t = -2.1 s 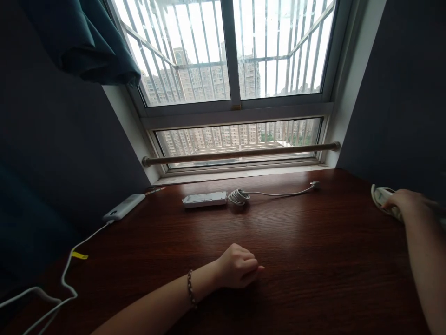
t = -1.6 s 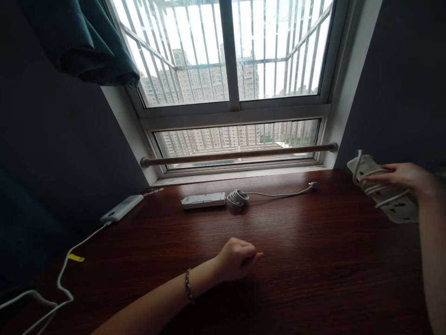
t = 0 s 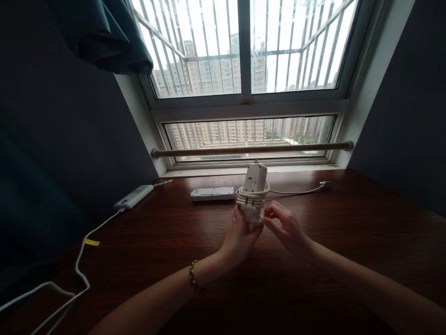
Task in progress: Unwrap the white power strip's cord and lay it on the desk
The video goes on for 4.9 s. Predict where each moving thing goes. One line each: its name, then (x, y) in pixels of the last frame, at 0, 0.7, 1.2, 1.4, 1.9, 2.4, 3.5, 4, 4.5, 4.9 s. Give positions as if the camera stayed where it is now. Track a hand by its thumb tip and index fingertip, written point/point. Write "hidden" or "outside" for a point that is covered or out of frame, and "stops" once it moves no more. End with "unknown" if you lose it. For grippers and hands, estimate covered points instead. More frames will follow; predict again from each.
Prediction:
white power strip with cord: (253, 194) (267, 201) (268, 198) (267, 202) (253, 193) (272, 200) (256, 218) (259, 222) stops
left hand: (262, 224)/(250, 208) (259, 230)/(250, 196) (256, 229)/(248, 195) (268, 229)/(251, 198) (242, 198)/(260, 202) (251, 227)/(264, 205) unknown
right hand: (262, 218)/(268, 220) (260, 231)/(269, 236) (261, 233)/(269, 237) (268, 236)/(269, 237) (286, 194)/(291, 203) (282, 191)/(281, 192) (265, 223)/(272, 210) (269, 224)/(278, 184) (267, 227)/(278, 183) (269, 230)/(282, 189)

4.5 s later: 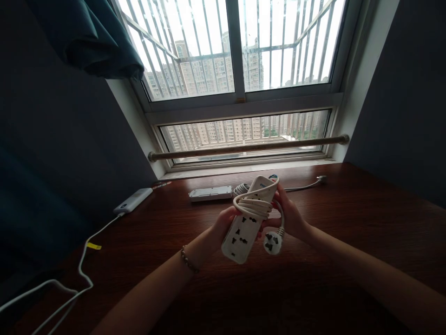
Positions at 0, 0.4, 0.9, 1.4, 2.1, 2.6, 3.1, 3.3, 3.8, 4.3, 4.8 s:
white power strip with cord: (249, 219) (249, 221) (246, 227) (242, 234) (235, 244) (234, 246) (224, 261) (225, 280) (228, 271) (224, 248) (211, 243)
left hand: (242, 209)/(262, 219) (243, 209)/(261, 221) (249, 226)/(260, 209) (253, 218)/(262, 214) (252, 223)/(262, 214) (254, 220)/(260, 208) (248, 242)/(260, 221) (249, 272)/(268, 225) (259, 256)/(253, 203) (248, 244)/(252, 220) (225, 253)/(243, 236)
right hand: (262, 224)/(272, 180) (264, 227)/(275, 186) (263, 228)/(272, 186) (263, 223)/(266, 195) (264, 218)/(261, 206) (262, 221)/(265, 201) (262, 222)/(261, 210) (272, 197)/(273, 203) (260, 208)/(262, 208) (266, 201)/(266, 200) (250, 229)/(251, 226)

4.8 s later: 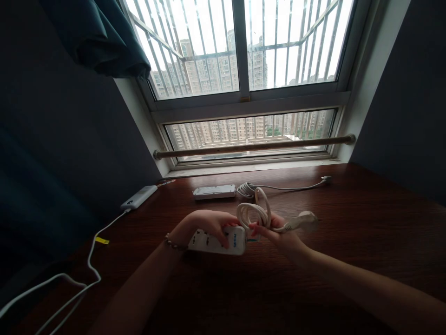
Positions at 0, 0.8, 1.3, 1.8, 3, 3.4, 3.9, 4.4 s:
white power strip with cord: (216, 240) (224, 244) (227, 243) (219, 241) (212, 248) (223, 240) (233, 241) (248, 237)
left hand: (229, 250)/(247, 233) (252, 225)/(256, 198) (247, 213)/(251, 195) (247, 204)/(242, 207) (251, 220)/(246, 216) (250, 221)/(251, 210) (263, 229)/(261, 218) (264, 230)/(268, 207)
right hand: (255, 226)/(255, 224) (253, 238)/(250, 230) (255, 229)/(257, 216) (254, 235)/(249, 222) (255, 246)/(260, 243) (258, 226)/(267, 227) (262, 220)/(273, 221) (271, 209)/(277, 201)

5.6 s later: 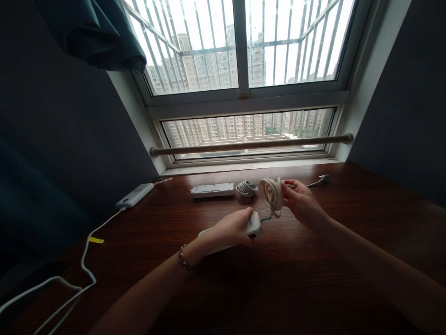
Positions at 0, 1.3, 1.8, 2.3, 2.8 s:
white power strip with cord: (230, 233) (209, 210) (211, 212) (208, 214) (207, 214)
left hand: (255, 247)/(254, 224) (230, 219)/(231, 202) (233, 225)/(234, 204) (229, 222)/(231, 204) (230, 223)/(231, 203)
right hand: (282, 184)/(283, 183) (316, 210)/(315, 207) (311, 216)/(315, 210) (311, 215)/(305, 211) (312, 212)/(305, 203)

